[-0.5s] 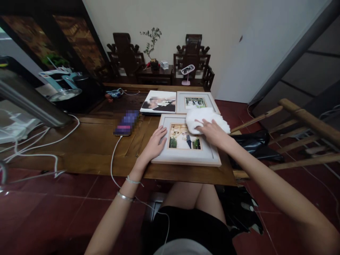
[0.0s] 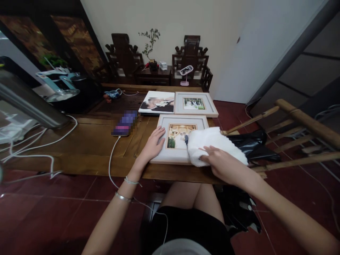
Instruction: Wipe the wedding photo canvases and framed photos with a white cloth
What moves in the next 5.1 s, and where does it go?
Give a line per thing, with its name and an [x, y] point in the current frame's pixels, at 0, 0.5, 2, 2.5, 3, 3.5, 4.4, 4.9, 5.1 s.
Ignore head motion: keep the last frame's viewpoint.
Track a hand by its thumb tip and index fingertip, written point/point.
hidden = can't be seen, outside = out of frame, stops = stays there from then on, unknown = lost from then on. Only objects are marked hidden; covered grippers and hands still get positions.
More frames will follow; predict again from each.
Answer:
white cloth: [212, 145] [208, 124] [204, 154] [204, 154] [204, 154] [204, 154] [208, 158] stops
light wooden framed photo with golden picture: [182, 137] [182, 137] [192, 94] [194, 98] stops
right hand: [214, 162]/[200, 160] [209, 138]/[197, 133] [228, 91]/[216, 101] [215, 103]/[216, 106] [214, 107]/[217, 110] [227, 147]/[227, 152] [228, 153]/[229, 158] [226, 143]/[225, 139] [223, 143]/[223, 136]

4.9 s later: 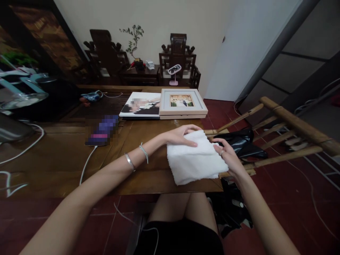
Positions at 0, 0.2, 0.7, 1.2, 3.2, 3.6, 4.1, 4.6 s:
white cloth: [195, 159] [195, 160] [194, 159] [193, 160] [187, 139] [188, 140] [210, 137] [209, 112]
white wedding couple portrait canvas: [142, 104] [142, 104] [142, 104] [142, 104] [140, 100] [127, 95] [134, 120] [144, 158]
left hand: [198, 147]/[203, 134] [201, 148]/[207, 137] [201, 146]/[203, 135] [200, 147]/[199, 140] [130, 102]/[126, 102] [103, 96]/[99, 95] unknown
right hand: [213, 146]/[213, 141] [210, 146]/[210, 138] [213, 140]/[213, 145] [220, 171]/[220, 174] [185, 158]/[186, 159] [188, 153]/[189, 159] [210, 122]/[211, 122] [215, 128]/[210, 121]

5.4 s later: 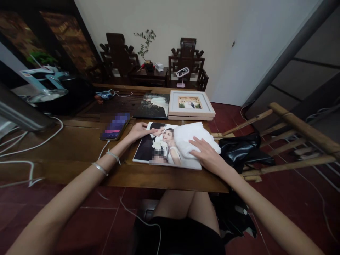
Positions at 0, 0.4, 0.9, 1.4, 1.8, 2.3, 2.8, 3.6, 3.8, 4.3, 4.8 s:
white cloth: [195, 140] [193, 132] [215, 127] [199, 130] [200, 130] [196, 133] [194, 124] [200, 143] [204, 161] [193, 124] [201, 144]
left hand: [157, 131]/[152, 129] [156, 139]/[151, 129] [157, 144]/[156, 132] [157, 143]/[159, 134] [158, 142]/[160, 134] [158, 143]/[159, 132] stops
right hand: [199, 154]/[189, 154] [198, 142]/[195, 139] [227, 114]/[227, 120] [199, 134]/[198, 138] [200, 140]/[188, 139] [201, 147]/[184, 144] [200, 133]/[187, 130] [206, 159]/[188, 154] [213, 183]/[190, 179] [201, 134]/[188, 130] [207, 160]/[190, 155]

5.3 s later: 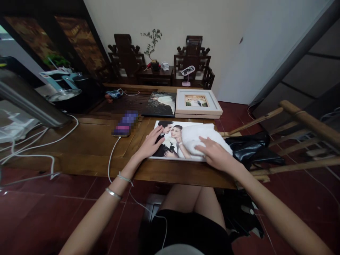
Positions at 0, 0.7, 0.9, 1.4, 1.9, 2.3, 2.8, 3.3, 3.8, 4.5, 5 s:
white cloth: [205, 140] [207, 149] [207, 158] [200, 122] [207, 152] [202, 132] [201, 126] [202, 154] [191, 122] [190, 149] [187, 123]
right hand: [209, 154]/[194, 149] [211, 169]/[194, 163] [211, 179]/[193, 173] [196, 134]/[189, 130] [209, 174]/[195, 170] [200, 142]/[192, 138] [196, 136]/[189, 132] [200, 175]/[187, 168] [187, 129]/[179, 126] [186, 170]/[175, 163] [179, 128]/[173, 125]

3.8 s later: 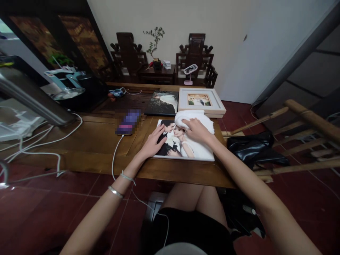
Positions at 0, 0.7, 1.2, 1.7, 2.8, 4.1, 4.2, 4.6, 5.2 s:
white cloth: [193, 121] [193, 148] [190, 122] [192, 161] [188, 142] [187, 153] [193, 146] [177, 120] [195, 122]
right hand: [190, 129]/[182, 125] [189, 169]/[178, 162] [181, 127]/[176, 124] [183, 184]/[173, 178] [180, 160]/[170, 155] [189, 176]/[178, 174] [194, 167]/[183, 164] [166, 123]/[164, 122] [185, 124]/[183, 126]

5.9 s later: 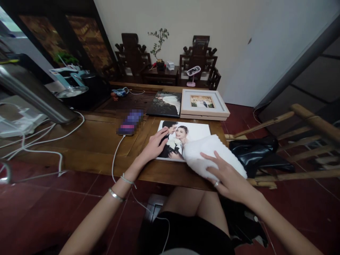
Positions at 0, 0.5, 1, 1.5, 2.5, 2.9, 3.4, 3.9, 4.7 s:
white cloth: [212, 157] [207, 122] [215, 160] [207, 131] [208, 148] [203, 124] [206, 163] [199, 125] [196, 156]
right hand: [213, 176]/[203, 174] [201, 125]/[199, 127] [215, 181]/[204, 179] [200, 140]/[197, 139] [205, 163]/[195, 159] [193, 128]/[190, 128] [205, 188]/[193, 184] [188, 132]/[185, 131] [193, 178]/[180, 172]

